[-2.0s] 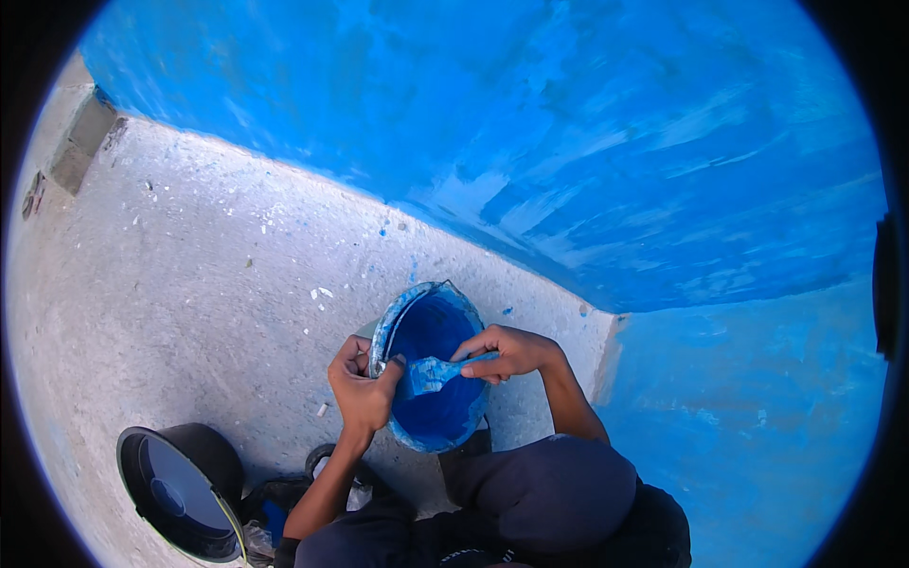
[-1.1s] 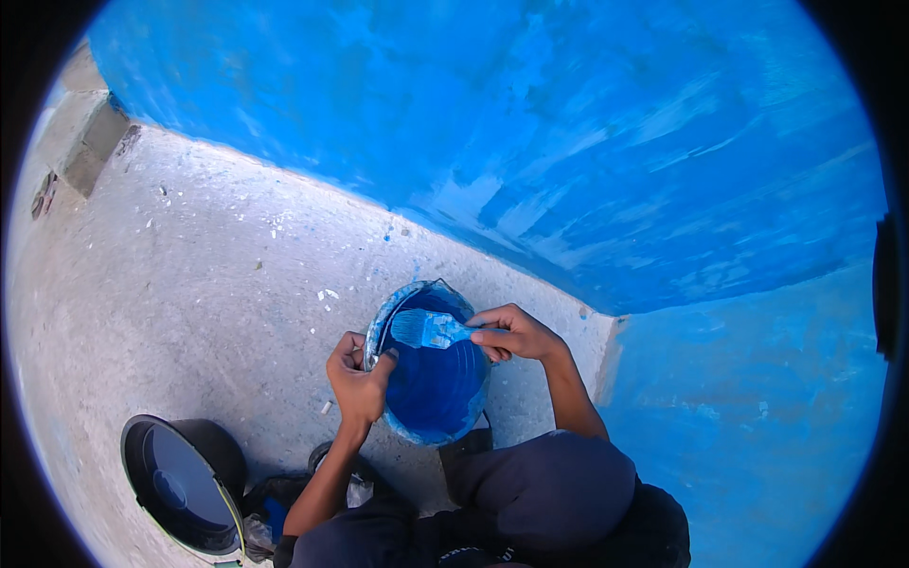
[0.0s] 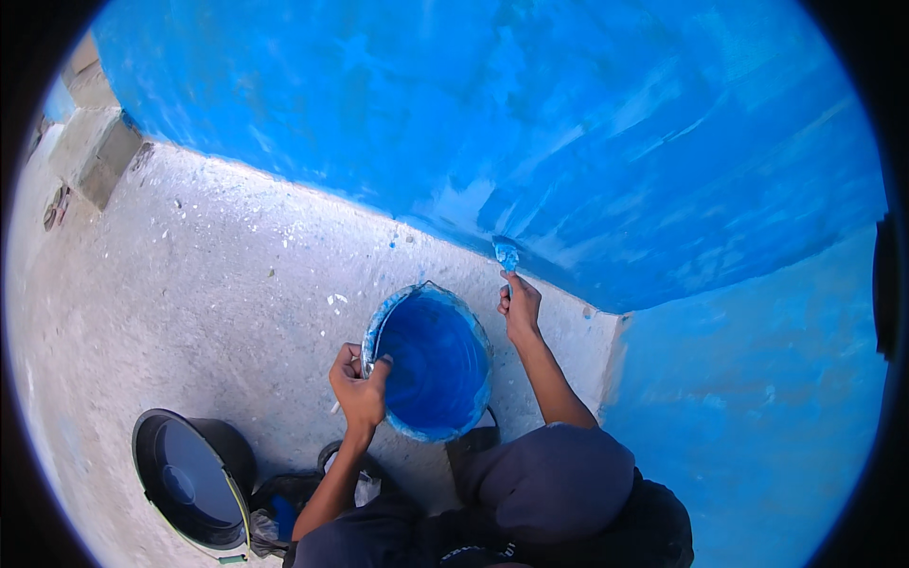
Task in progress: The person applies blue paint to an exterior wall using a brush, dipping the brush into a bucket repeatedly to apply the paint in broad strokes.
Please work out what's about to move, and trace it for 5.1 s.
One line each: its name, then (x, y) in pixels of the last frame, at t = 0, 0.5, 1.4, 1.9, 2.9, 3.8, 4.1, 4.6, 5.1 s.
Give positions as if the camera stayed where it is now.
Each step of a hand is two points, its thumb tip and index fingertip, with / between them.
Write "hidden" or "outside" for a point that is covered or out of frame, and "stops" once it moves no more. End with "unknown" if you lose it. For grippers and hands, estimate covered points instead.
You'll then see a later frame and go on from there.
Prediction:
blue paint bucket: (428, 362) (430, 361) (430, 360) (429, 360) (380, 307) (430, 315) (431, 326) (431, 336) (434, 336)
blue paintbrush: (507, 258) (531, 249) (525, 266) (543, 247) (707, 229) (592, 264) (581, 237) (573, 234) (530, 283)
left hand: (384, 357)/(373, 362) (390, 353)/(377, 359) (389, 355)/(376, 361) (385, 356)/(374, 361) (319, 272)/(317, 274) (367, 263)/(366, 267) (375, 287)/(369, 290) (382, 302)/(379, 303) (386, 305)/(378, 305)
right hand: (510, 273)/(501, 274) (530, 268)/(518, 264) (527, 280)/(517, 279) (544, 268)/(530, 264) (713, 261)/(700, 270) (612, 275)/(595, 288) (583, 255)/(566, 255) (577, 253)/(557, 254) (533, 291)/(518, 295)

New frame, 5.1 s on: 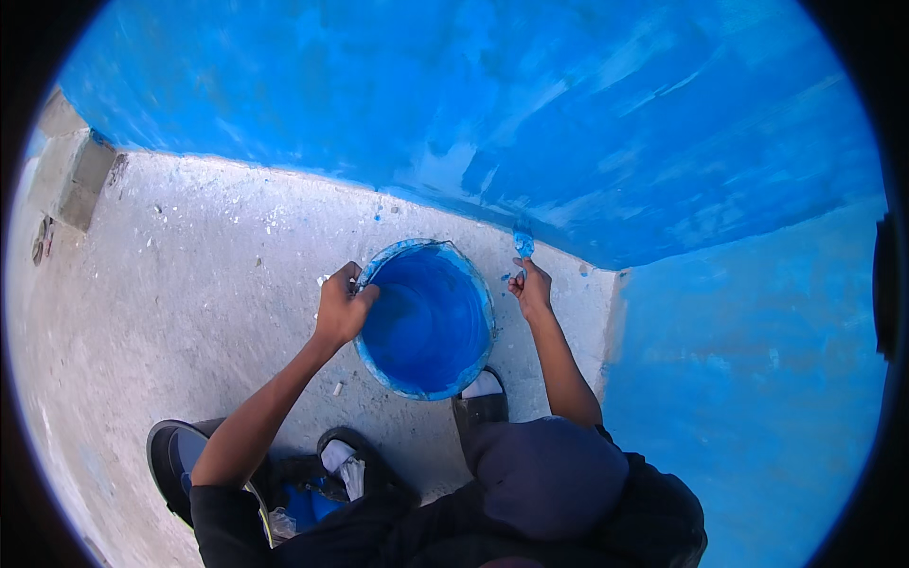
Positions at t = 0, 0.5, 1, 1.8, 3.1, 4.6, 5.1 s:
blue paintbrush: (524, 247) (619, 194) (554, 238) (555, 234) (539, 256) (443, 322) (444, 316)
left hand: (371, 293)/(363, 293) (367, 295)/(356, 296) (377, 289)/(367, 289) (380, 290)/(371, 290) (388, 285)/(378, 284) (398, 291)/(386, 286) (401, 293)/(387, 287)
right hand: (528, 256)/(513, 260) (612, 220)/(593, 209) (557, 249)/(543, 253) (556, 250)/(542, 253) (543, 264)/(532, 271) (454, 325)/(459, 331) (451, 324)/(457, 327)

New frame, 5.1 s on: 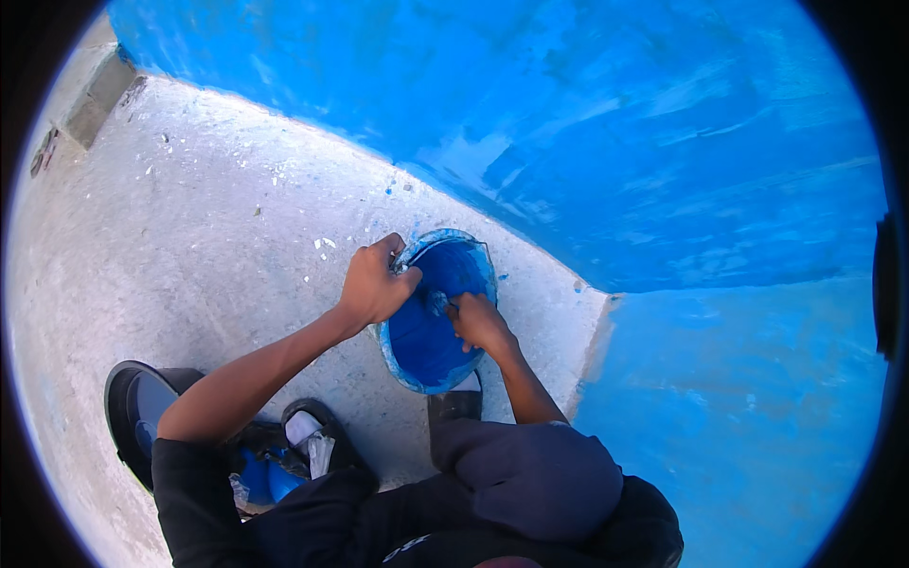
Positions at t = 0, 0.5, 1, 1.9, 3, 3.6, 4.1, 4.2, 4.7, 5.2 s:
blue paint bucket: (436, 311) (442, 312) (440, 307) (447, 258) (407, 287) (411, 288) (400, 289) (397, 289) (366, 280) (368, 280)
blue paintbrush: (440, 304) (437, 319) (460, 290) (567, 164) (558, 159) (518, 180) (701, 76) (645, 90) (535, 192) (489, 221)
left hand: (411, 272)/(396, 263) (415, 273)/(399, 265) (408, 262)/(395, 264) (405, 223)/(393, 223) (381, 258)/(362, 260) (379, 262)/(361, 260) (361, 266)/(345, 267) (360, 264)/(344, 266) (322, 255)/(309, 260) (320, 252)/(312, 255)
right hand: (447, 313)/(451, 317) (446, 323)/(453, 333) (485, 302)/(481, 303) (570, 202)/(581, 170) (574, 173)/(578, 159) (526, 203)/(532, 181) (673, 111)/(688, 89) (637, 131)/(656, 106) (540, 213)/(546, 195) (492, 235)/(501, 217)

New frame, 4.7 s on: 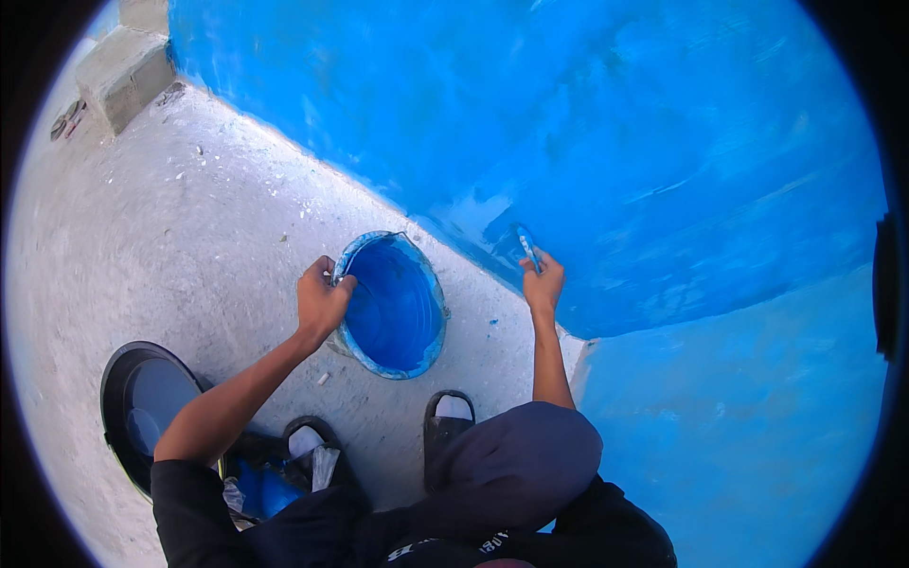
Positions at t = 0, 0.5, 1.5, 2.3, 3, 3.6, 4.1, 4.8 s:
blue paintbrush: (527, 246) (485, 272) (502, 293) (511, 297) (521, 299) (554, 290) (508, 290) (503, 291)
left hand: (352, 279)/(339, 282) (351, 276)/(344, 278) (341, 270)/(336, 270) (344, 268)/(338, 268) (351, 267)/(345, 268) (350, 267)/(343, 267) (351, 268)/(344, 270) (360, 268)/(352, 268)
right hand: (530, 263)/(535, 249) (487, 284)/(495, 269) (498, 309)/(508, 297) (509, 313)/(515, 301) (512, 314)/(523, 301) (539, 305)/(555, 294) (508, 303)/(513, 290) (497, 304)/(505, 291)

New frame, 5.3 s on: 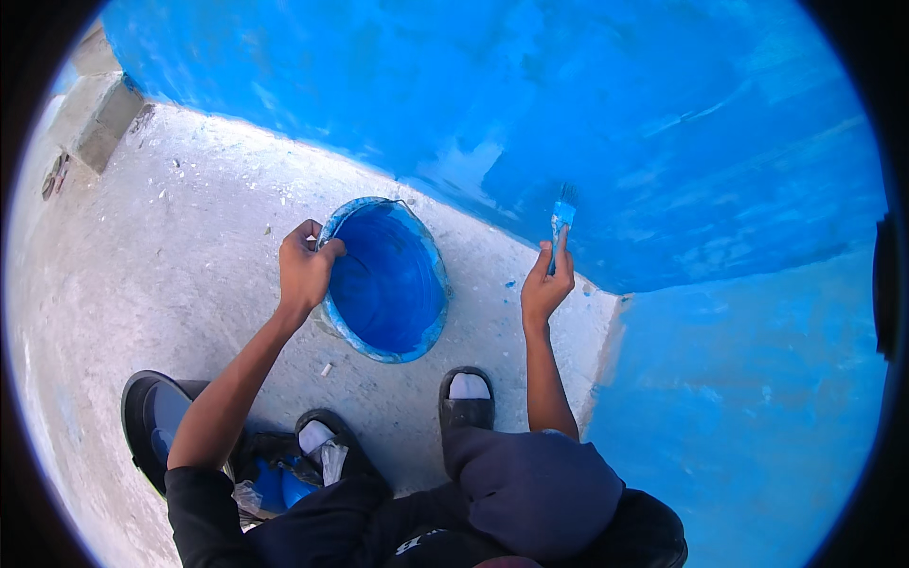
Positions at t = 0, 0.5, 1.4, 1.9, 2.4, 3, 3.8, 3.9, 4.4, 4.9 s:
blue paint bucket: (384, 280) (387, 280) (378, 283) (385, 280) (380, 282) (374, 275) (365, 283) (349, 286) (362, 300) (366, 305)
blue paintbrush: (561, 222) (508, 240) (514, 235) (514, 239) (544, 245) (453, 206) (485, 212) (451, 202) (388, 302) (365, 313)
left hand: (338, 245)/(328, 249) (341, 247)/(330, 252) (343, 248)/(333, 252) (350, 244)/(339, 247) (344, 249)/(335, 251) (324, 246)/(316, 250) (311, 248)/(308, 250) (298, 247)/(295, 250) (345, 256)/(329, 255) (355, 265)/(337, 256)
right hand: (547, 247)/(564, 226) (511, 258)/(513, 239) (518, 253)/(523, 237) (513, 252)/(520, 234) (537, 258)/(543, 246) (453, 221)/(459, 211) (474, 219)/(482, 215) (451, 218)/(455, 211) (407, 309)/(399, 304) (370, 319)/(361, 315)

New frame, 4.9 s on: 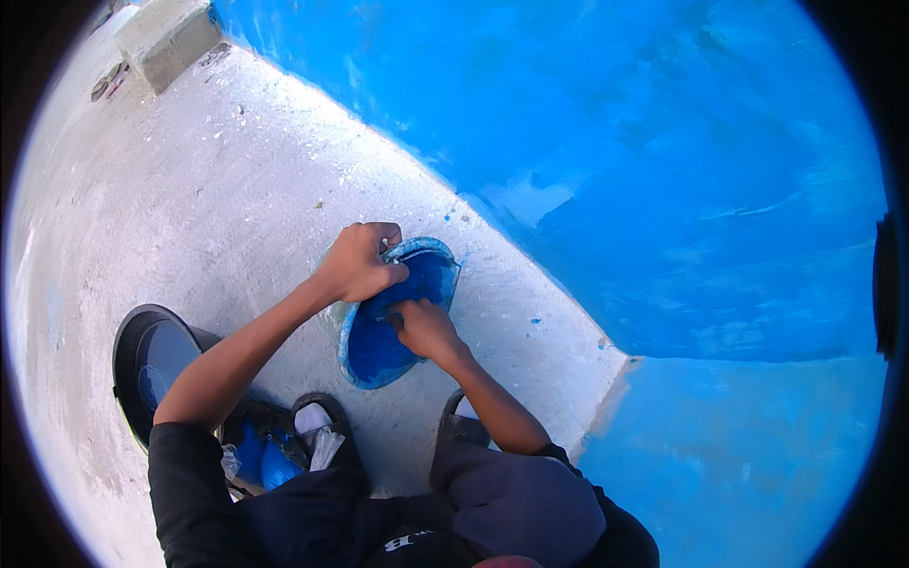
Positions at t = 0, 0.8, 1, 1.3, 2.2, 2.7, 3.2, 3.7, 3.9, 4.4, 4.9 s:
blue paint bucket: (395, 312) (382, 292) stops
blue paintbrush: (389, 315) (532, 216) (552, 205) (495, 249) (515, 238) (537, 219) (545, 191) (501, 213) (524, 188) (526, 224) (507, 235)
left hand: (394, 272)/(379, 257) (365, 240)/(354, 240) (365, 242)/(354, 242) (367, 240)/(357, 238) (366, 242)/(356, 240) (373, 245)/(361, 242) (365, 242)/(356, 242) stops
right hand: (393, 322)/(385, 316) (526, 245)/(514, 232) (540, 225)/(531, 218) (499, 254)/(492, 255) (519, 245)/(509, 243) (527, 235)/(517, 228) (530, 215)/(517, 212) (496, 227)/(487, 231) (516, 214)/(505, 210) (520, 240)/(514, 228) (506, 247)/(497, 244)

